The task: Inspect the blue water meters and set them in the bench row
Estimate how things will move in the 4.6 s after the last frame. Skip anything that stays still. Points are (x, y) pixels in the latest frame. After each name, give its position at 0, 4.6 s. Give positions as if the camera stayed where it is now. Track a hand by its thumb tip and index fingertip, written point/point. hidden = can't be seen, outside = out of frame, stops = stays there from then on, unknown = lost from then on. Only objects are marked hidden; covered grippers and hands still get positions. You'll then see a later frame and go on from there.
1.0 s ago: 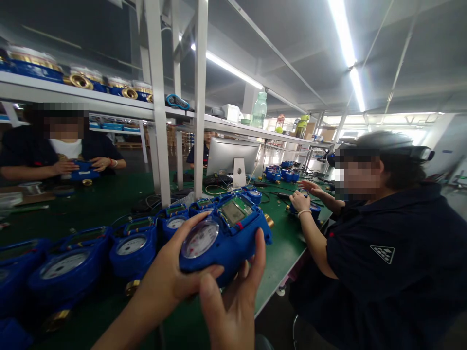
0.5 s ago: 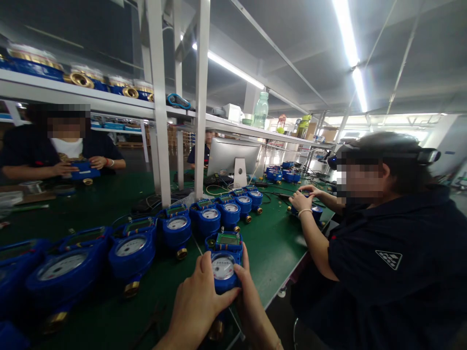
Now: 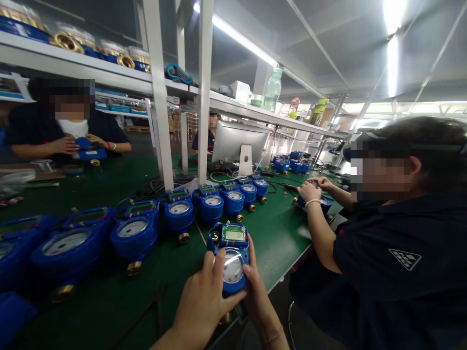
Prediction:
blue water meter with exposed LCD board: (230, 257) (219, 259)
left hand: (234, 284)/(225, 254) (153, 315)/(169, 277)
right hand: (248, 262)/(249, 237) (221, 272)/(247, 243)

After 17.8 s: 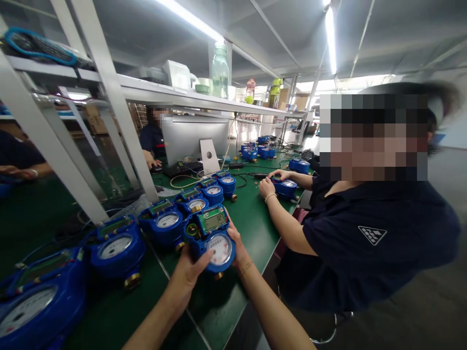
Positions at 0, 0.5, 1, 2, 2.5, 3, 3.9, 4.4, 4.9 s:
blue water meter with exposed LCD board: (212, 240) (223, 242) (227, 243) (224, 239) (221, 237) (223, 240) (226, 243) stops
left hand: (211, 246)/(205, 231) (227, 250)/(212, 234) (233, 254)/(218, 238) (231, 254)/(217, 241) (229, 253)/(216, 240) (231, 252)/(214, 238) (228, 256)/(212, 239) stops
right hand: (229, 227)/(220, 209) (248, 222)/(241, 214) (246, 228)/(241, 219) (244, 226)/(239, 217) (243, 224)/(239, 214) (242, 226)/(236, 217) (253, 222)/(240, 219) (254, 222)/(241, 221) (254, 224)/(241, 227)

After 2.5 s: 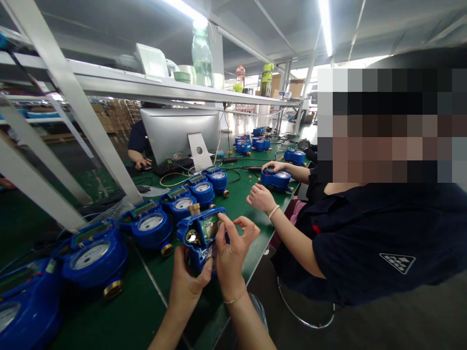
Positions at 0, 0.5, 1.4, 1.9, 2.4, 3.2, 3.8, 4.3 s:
blue water meter with exposed LCD board: (201, 240) (203, 243) (208, 245) (208, 245) (209, 247) (205, 246) stops
right hand: (225, 224)/(220, 214) (223, 227)/(215, 217) (236, 221)/(224, 218) (237, 222)/(224, 220) (237, 223)/(224, 227) (230, 222)/(219, 227) stops

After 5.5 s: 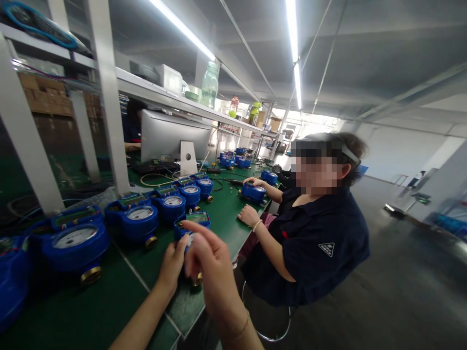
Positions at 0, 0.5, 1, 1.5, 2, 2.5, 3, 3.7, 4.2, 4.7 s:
blue water meter with exposed LCD board: (191, 238) (195, 239) (196, 238) (195, 238) (199, 237) (199, 237) (197, 239) (197, 240) (199, 240) (204, 226)
left hand: (187, 233)/(193, 241) (187, 234)/(190, 236) (189, 231)/(190, 235) (188, 231)/(191, 236) (184, 222)/(179, 218) (191, 212)/(190, 212) (190, 214)/(189, 213) (187, 214)/(186, 214) (183, 217)/(181, 220) (204, 217)/(188, 205)
right hand: (199, 239)/(185, 231) (255, 327)/(226, 328) unknown

